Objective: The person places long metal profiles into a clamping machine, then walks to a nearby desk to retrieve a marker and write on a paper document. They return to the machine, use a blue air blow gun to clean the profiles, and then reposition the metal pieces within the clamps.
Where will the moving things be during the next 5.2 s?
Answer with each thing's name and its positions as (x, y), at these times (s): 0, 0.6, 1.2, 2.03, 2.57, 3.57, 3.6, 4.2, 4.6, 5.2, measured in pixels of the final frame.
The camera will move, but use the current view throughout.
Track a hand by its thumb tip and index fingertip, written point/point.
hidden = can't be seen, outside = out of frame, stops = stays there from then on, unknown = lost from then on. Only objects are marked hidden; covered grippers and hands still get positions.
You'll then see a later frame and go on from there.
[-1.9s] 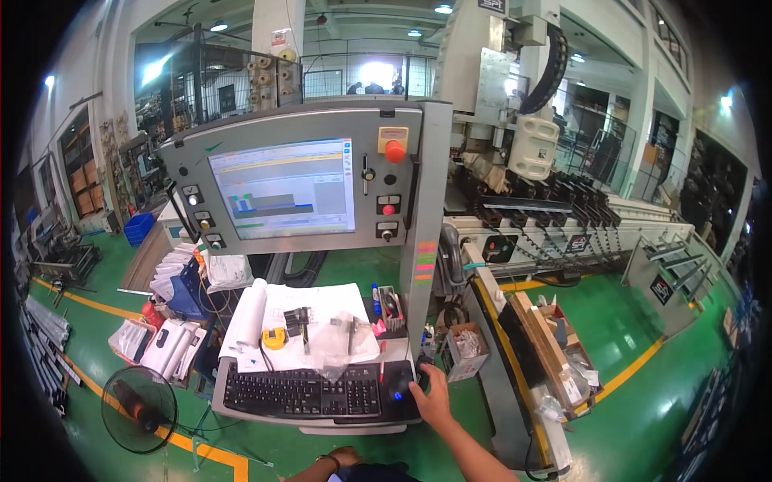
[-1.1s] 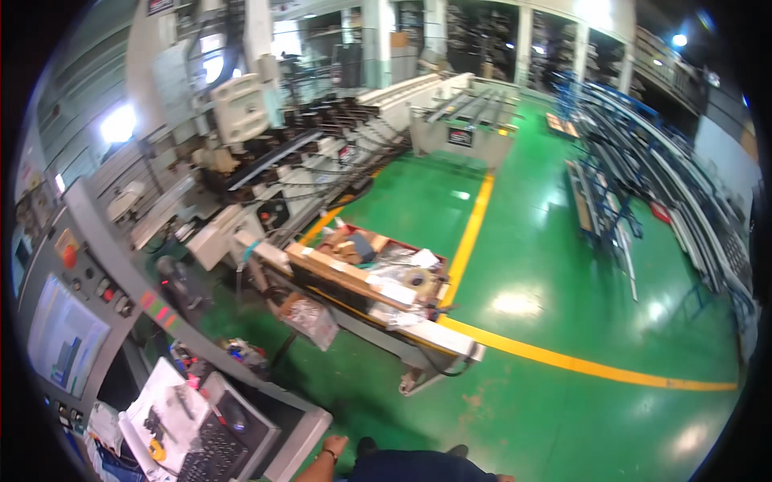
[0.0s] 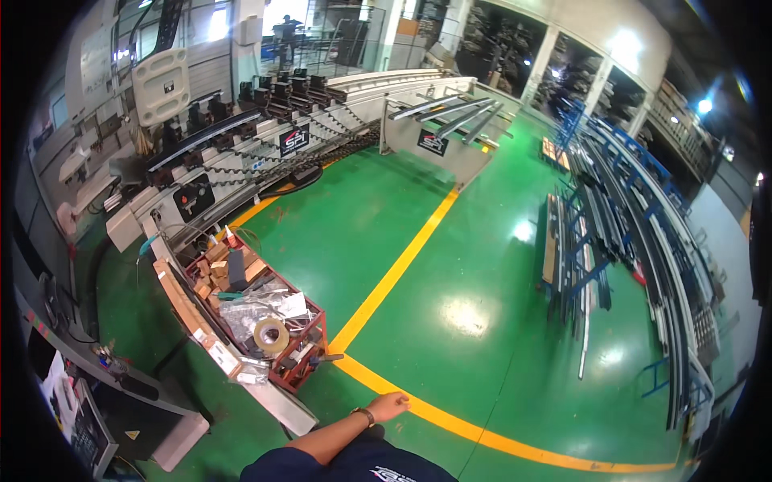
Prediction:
long black metal profile: hidden (196, 99) (196, 99) (196, 99) (196, 99) (186, 114) (186, 115) (204, 99) (213, 131) (215, 132)
long black metal profile: (205, 136) (205, 136) (205, 136) (205, 136) (205, 136) (205, 136) (205, 136) (213, 135) (224, 138) (215, 121)
left hand: (409, 405)/(406, 399) (395, 317)/(387, 317) (348, 247)/(343, 253) (284, 188)/(281, 195) (239, 175)/(236, 181) (207, 149)/(206, 156) (207, 148)/(206, 156) (202, 147)/(202, 152) (217, 150)/(217, 154) (212, 129)/(212, 134)
right hand: (451, 465)/(449, 468) (472, 363)/(470, 369) (429, 246)/(428, 251) (346, 177)/(345, 177) (242, 132)/(241, 137) (181, 114)/(182, 113) (180, 114)/(182, 113) (205, 92)/(207, 91) (213, 121)/(215, 121) (219, 118)/(220, 119)

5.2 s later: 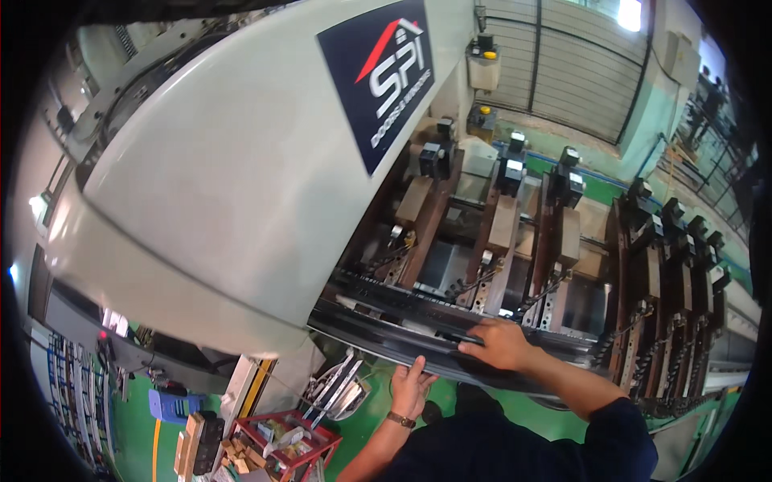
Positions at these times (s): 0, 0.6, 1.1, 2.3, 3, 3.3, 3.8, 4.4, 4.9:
long black metal profile: (434, 358) (522, 160) (499, 144) stops
left hand: (421, 358)/(419, 354) (480, 160)/(485, 167) (467, 146)/(468, 153) (466, 150)/(465, 157) (466, 148)/(465, 155) (463, 148)/(462, 155) (460, 146)/(459, 153) (462, 148)/(461, 155) (464, 143)/(465, 156)
right hand: (466, 344)/(477, 335) (528, 157)/(539, 158) (506, 141)/(515, 139) (628, 272)/(637, 265) (607, 399)/(600, 394) (619, 396)/(613, 395) (618, 396)/(612, 397) (615, 395)/(609, 399) (587, 411)/(582, 417)

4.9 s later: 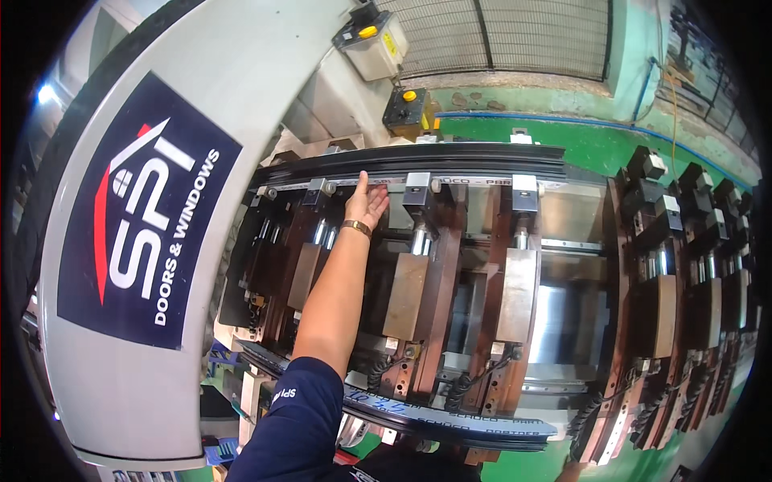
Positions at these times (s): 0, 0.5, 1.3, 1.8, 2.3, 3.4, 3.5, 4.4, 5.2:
long black metal profile: (405, 166) (388, 179) hidden hidden hidden hidden hidden hidden hidden
left hand: (363, 171)/(376, 182) (332, 425)/(332, 416) outside outside outside outside outside (162, 461)/(163, 457) (122, 374)/(121, 366)
right hand: (587, 442)/(585, 443) (496, 430)/(499, 429) outside/(381, 478) outside outside outside outside outside outside

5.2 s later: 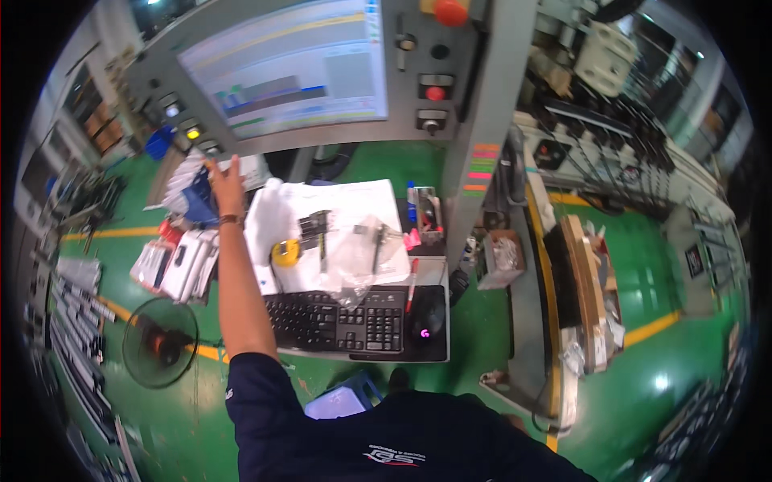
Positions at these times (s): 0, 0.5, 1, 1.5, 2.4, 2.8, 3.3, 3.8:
left hand: (236, 158)/(218, 158) (235, 153)/(211, 161) (218, 176)/(211, 173) (358, 248)/(353, 234) (403, 249)/(398, 237) (404, 246)/(398, 234) (409, 249)/(411, 235) (414, 257)/(412, 233)
right hand: (499, 419)/(501, 415) (519, 413)/(517, 414) (518, 406)/(515, 408) (554, 365)/(551, 363) (526, 413)/(523, 412) (525, 400)/(521, 401) stops

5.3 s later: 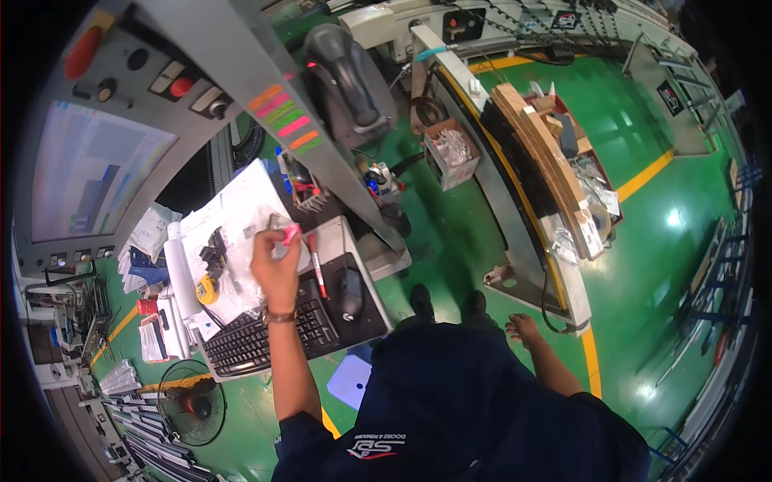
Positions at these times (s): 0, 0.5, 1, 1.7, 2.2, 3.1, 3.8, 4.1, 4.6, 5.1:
small pink sticky note pad: (291, 234) (465, 306) (352, 259) (275, 268) (278, 260) hidden hidden hidden hidden hidden
left hand: (297, 235)/(283, 240) (458, 322)/(449, 317) (338, 262)/(335, 266) (264, 261)/(259, 266) (275, 263)/(266, 269) (435, 345)/(430, 335) (321, 289)/(317, 285) (316, 305)/(314, 302) (307, 315)/(306, 313) (370, 302)/(342, 272)
right hand: (511, 317)/(509, 317) (519, 333)/(515, 335) (534, 380)/(532, 384) (534, 386)/(530, 388) (537, 387)/(533, 392) (524, 316)/(522, 318) (455, 265)/(453, 267) (379, 171)/(378, 167) (366, 165)/(369, 159) (398, 232)/(398, 220)

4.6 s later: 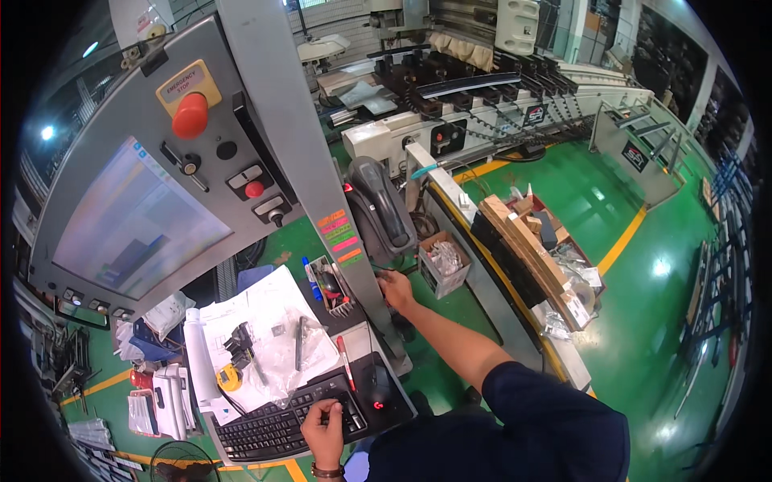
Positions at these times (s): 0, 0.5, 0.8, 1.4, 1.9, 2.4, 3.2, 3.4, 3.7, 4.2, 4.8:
blue marker: (312, 280) (312, 280) (312, 280) (312, 280) (316, 282) (348, 347) (317, 361) (315, 363) (312, 365) (317, 361) (316, 352)
red and white pen: (346, 363) (346, 363) (346, 363) (346, 363) (346, 363) (347, 372) (305, 360) (298, 360) (298, 361) (306, 358) (307, 348)
red-handled paintbrush: hidden (425, 329) (445, 369) (408, 357) (414, 376) (387, 343) (301, 302) (288, 294) (272, 281) (330, 319) (347, 323)
left hand: (337, 406)/(334, 405) (402, 387)/(378, 363) (460, 385)/(438, 354) (296, 276)/(297, 278) (309, 258)/(300, 266) (361, 354)/(338, 353) (316, 354)/(310, 349) (310, 355)/(305, 353) (309, 356)/(306, 355) (316, 351)/(312, 355) (316, 342)/(314, 343)
right hand: (377, 278)/(378, 273) (420, 329)/(420, 320) (446, 374)/(442, 358) (461, 357)/(450, 348) (456, 361)/(450, 357) (415, 326)/(412, 318) (268, 267)/(275, 263) (281, 289)/(288, 288) (271, 267)/(271, 264) (339, 320)/(339, 315) (364, 322)/(360, 317)

